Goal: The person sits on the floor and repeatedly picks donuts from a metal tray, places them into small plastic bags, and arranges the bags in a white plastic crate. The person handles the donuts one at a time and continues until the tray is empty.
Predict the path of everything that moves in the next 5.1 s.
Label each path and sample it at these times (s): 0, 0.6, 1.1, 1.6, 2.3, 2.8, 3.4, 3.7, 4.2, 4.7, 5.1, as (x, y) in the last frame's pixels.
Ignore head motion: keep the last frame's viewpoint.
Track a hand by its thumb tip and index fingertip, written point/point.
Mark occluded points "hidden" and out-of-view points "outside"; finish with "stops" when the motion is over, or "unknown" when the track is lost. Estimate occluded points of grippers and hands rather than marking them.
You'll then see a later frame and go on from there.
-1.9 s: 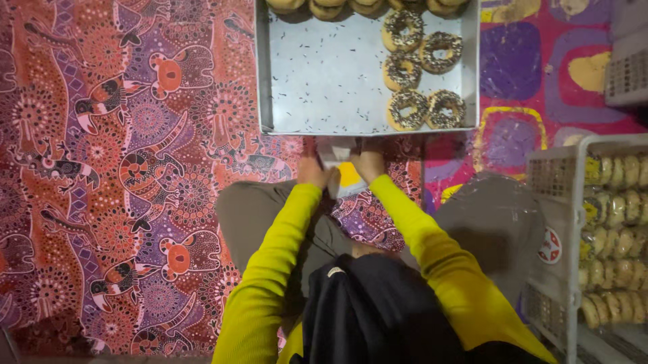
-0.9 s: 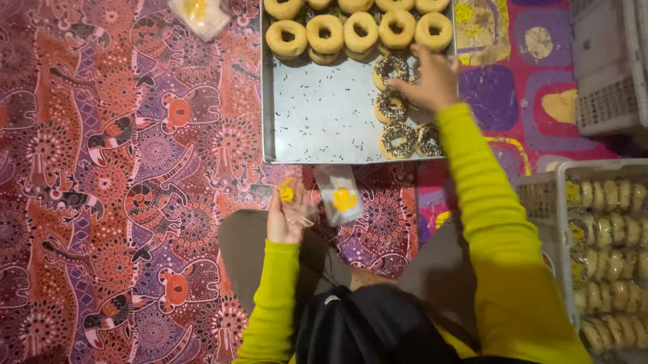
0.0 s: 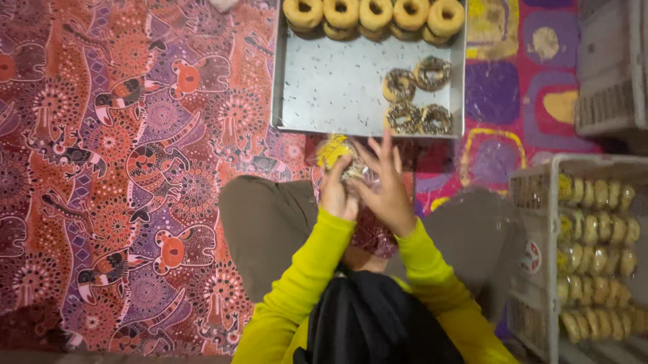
sprinkled chocolate donut: (354, 170) (381, 232) (360, 255) (279, 233) (344, 189) (385, 162) stops
sprinkled chocolate donut: (400, 86) (400, 86) (400, 86) (400, 86) (400, 86) (400, 86) (345, 171) (339, 175) (393, 242) (365, 268) (272, 225)
clear plastic bag with yellow logo: (337, 162) (382, 237) (359, 259) (278, 231) (347, 186) (385, 161) stops
clear plastic bag with yellow logo: hidden hidden hidden hidden (343, 182) (291, 164) (329, 163) (338, 176) (402, 252) (369, 273) (272, 227)
left hand: (342, 160)/(341, 151) (373, 215)/(382, 210) (341, 227)/(364, 220) (270, 251)/(268, 245) (335, 194)/(323, 157) (281, 162)/(293, 155) (312, 158)/(328, 145) (339, 164)/(348, 159) (383, 221)/(392, 221) (329, 225)/(361, 220) (264, 246)/(261, 244)
right hand: (355, 185)/(393, 134) (391, 223)/(384, 207) (354, 256)/(350, 244) (295, 233)/(300, 232) (328, 167)/(330, 163) (386, 117)/(417, 100) (356, 191)/(396, 134) (369, 195)/(389, 161) (410, 230)/(408, 217) (356, 254)/(354, 246) (300, 227)/(299, 228)

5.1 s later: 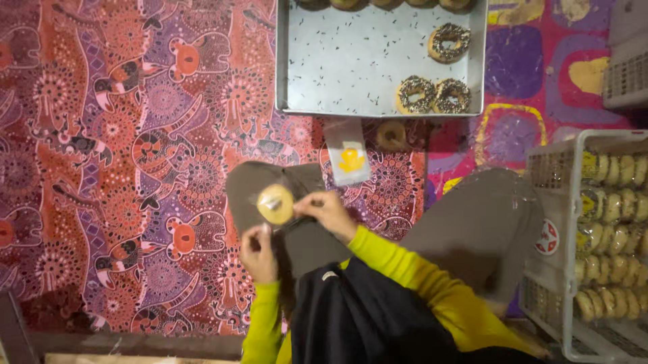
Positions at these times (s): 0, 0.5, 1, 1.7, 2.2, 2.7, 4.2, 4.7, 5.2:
sprinkled chocolate donut: (275, 203) (394, 132) stops
sprinkled chocolate donut: (416, 96) (416, 96) (416, 96) (422, 101) (410, 163) (371, 165) (301, 221) (393, 138) (393, 138)
clear plastic bag with yellow logo: (275, 205) (394, 132) (395, 132) (395, 132) (395, 132) (395, 132) (395, 132) hidden hidden
clear plastic bag with yellow logo: hidden hidden (342, 158) (332, 136) (351, 128) (364, 157) (301, 223) (393, 138) (393, 138)
left hand: (268, 224)/(265, 222) (343, 168)/(324, 132) (329, 145)/(314, 131) (301, 125)/(324, 115) (321, 121)/(350, 108) (374, 160)/(371, 142) (294, 241)/(289, 229) (344, 171)/(327, 126) (310, 150)/(329, 142)
right hand: (303, 204)/(303, 205) (384, 131)/(389, 135) (330, 152)/(326, 131) (411, 93)/(428, 101) (435, 143)/(412, 129) (398, 184)/(413, 149) (319, 219)/(320, 213) (339, 158)/(339, 158) (351, 203)/(342, 165)

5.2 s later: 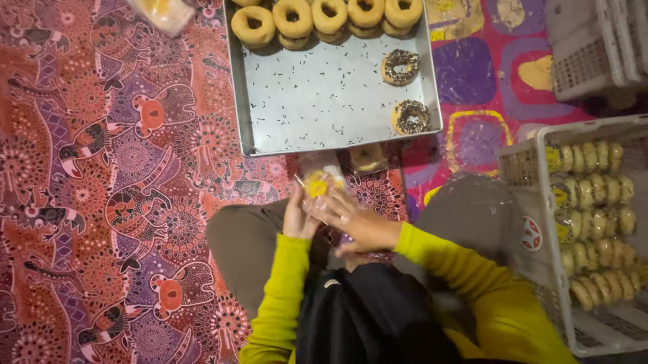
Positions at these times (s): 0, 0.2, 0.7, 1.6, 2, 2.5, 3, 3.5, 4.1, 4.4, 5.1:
sprinkled chocolate donut: (364, 155) (364, 155) (364, 155) (364, 155) (364, 155) (364, 155) (364, 155) (364, 155) (404, 177) (563, 175) (609, 161)
sprinkled chocolate donut: (410, 117) (406, 118) (378, 175) (377, 223) (343, 238) (305, 255) (357, 181) (447, 224) (534, 180) (576, 159) (576, 159)
clear plastic bag with yellow logo: (318, 190) (297, 193) (322, 178) (375, 221) (399, 288) (305, 257) (357, 182) (453, 222) hidden hidden hidden
left hand: (289, 186)/(306, 174) (281, 183)/(296, 172) (296, 177)/(312, 162) (356, 211)/(364, 198) (383, 291)/(397, 283) (283, 265)/(285, 263) (346, 201)/(337, 193) (371, 193)/(373, 188) (402, 175)/(395, 175) (420, 180)/(436, 191) (296, 184)/(288, 179)
right hand: (334, 230)/(318, 196) (376, 142)/(392, 95) (383, 195)/(394, 125) (380, 213)/(370, 204) (436, 207)/(437, 203) (318, 244)/(312, 241) (363, 186)/(366, 176) (473, 231)/(467, 204) (535, 163)/(558, 143) (572, 175)/(579, 151) (367, 178)/(360, 175)

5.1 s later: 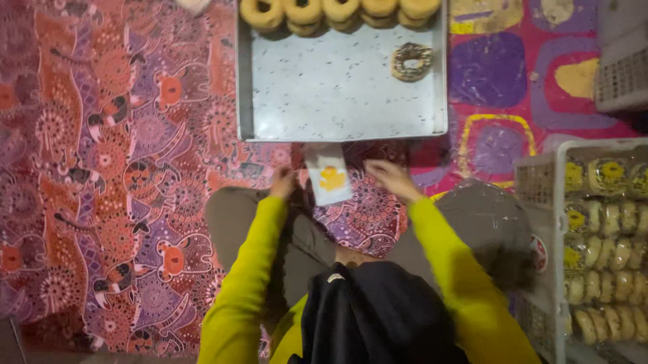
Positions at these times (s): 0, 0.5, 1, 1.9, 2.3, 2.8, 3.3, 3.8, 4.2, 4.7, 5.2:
sprinkled donut with plain underside: (262, 9) (262, 9) (262, 9) (327, 180) (362, 234) (362, 335) (262, 236) (378, 154) stops
sprinkled donut with plain underside: (303, 6) (303, 6) (303, 6) (303, 6) (303, 6) (303, 6) (303, 6) (303, 6) (303, 6) (303, 6) (321, 197)
clear plastic bag with yellow logo: hidden (332, 185) (234, 174) (304, 162) (355, 239) (360, 339) (261, 237) (377, 155) stops
clear plastic bag with yellow logo: hidden hidden hidden hidden hidden hidden hidden hidden (331, 173) (239, 178) (292, 162)
left hand: (300, 164)/(294, 158) (328, 183)/(315, 145) (242, 169)/(259, 158) (322, 158)/(323, 138) (345, 202)/(352, 189) (344, 290)/(358, 272) (261, 244)/(262, 243) (330, 197)/(312, 169) (332, 183)/(316, 147) (236, 171)/(250, 160) (282, 142)/(296, 121)
right hand: (371, 168)/(366, 163) (325, 160)/(329, 156) (291, 151)/(276, 138) (353, 191)/(351, 159) (370, 200)/(366, 192) (388, 266)/(369, 243) (298, 224)/(296, 222) (380, 152)/(385, 156) (326, 151)/(329, 147) (307, 63)/(311, 55) (350, 182)/(331, 168)

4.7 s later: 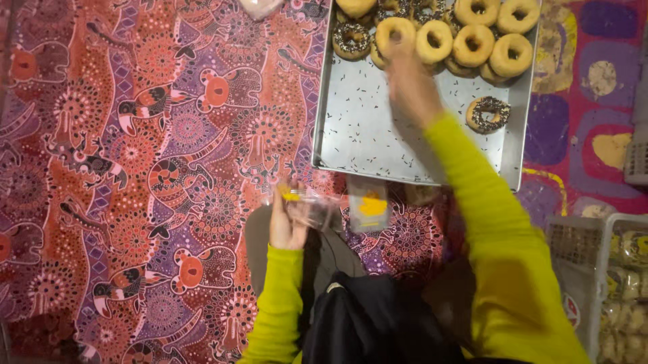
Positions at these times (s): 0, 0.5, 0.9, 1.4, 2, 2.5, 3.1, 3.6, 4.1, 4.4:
sprinkled donut with plain underside: (395, 36) (387, 232) (393, 219) (431, 305) (379, 300) (293, 248) (368, 218) (423, 195) stops
clear plastic bag with yellow logo: (304, 204) (375, 194) (388, 212) (432, 307) (380, 303) (293, 250) (369, 218) (423, 195) stops
clear plastic bag with yellow logo: hidden hidden hidden hidden hidden hidden hidden (357, 205) (324, 177) (365, 157)
left hand: (279, 189)/(293, 179) (351, 173)/(362, 152) (395, 212)/(397, 195) (419, 284)/(427, 280) (360, 261)/(366, 250) (284, 267)/(281, 265) (359, 213)/(346, 175) (347, 195)/(330, 181) (306, 172)/(321, 156) (339, 153)/(358, 138)
right hand: (378, 95)/(383, 88) (411, 223)/(387, 204) (422, 259)/(443, 227) (445, 303)/(448, 292) (385, 255)/(379, 256) (318, 249)/(315, 249) (381, 176)/(388, 174) (356, 203)/(346, 188) (413, 37)/(430, 36) (424, 43)/(433, 47)

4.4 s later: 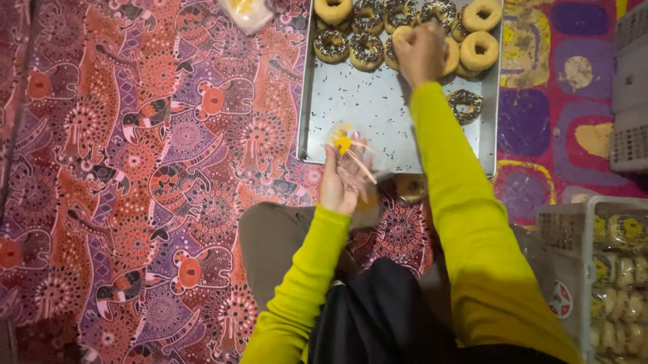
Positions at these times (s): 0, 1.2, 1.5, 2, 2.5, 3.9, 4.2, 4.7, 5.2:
sprinkled donut with plain underside: (404, 40) (426, 317) (366, 280) (293, 236) (405, 189) (420, 200) stops
sprinkled donut with plain underside: (449, 56) (449, 56) (449, 56) (449, 56) (449, 56) (395, 234) (400, 242) (408, 241) (429, 341)
clear plastic bag with yellow logo: (348, 152) (418, 298) (363, 271) (291, 236) (404, 188) (420, 200) stops
clear plastic bag with yellow logo: hidden hidden hidden hidden hidden (361, 170) (385, 194) (399, 224) (419, 323)
left hand: (323, 149)/(341, 135) (415, 285)/(418, 272) (415, 337)/(420, 330) (284, 269)/(281, 266) (357, 218)/(343, 195) (342, 164)/(358, 154) (390, 208)/(387, 181) (394, 231)/(398, 217) (404, 297)/(413, 292)
right hand: (398, 45)/(407, 47) (437, 285)/(437, 270) (426, 308)/(411, 263) (327, 253)/(326, 250) (410, 196)/(418, 202) (421, 214)/(400, 194) (422, 240)/(408, 209) (422, 261)/(448, 225) (440, 303)/(437, 293)

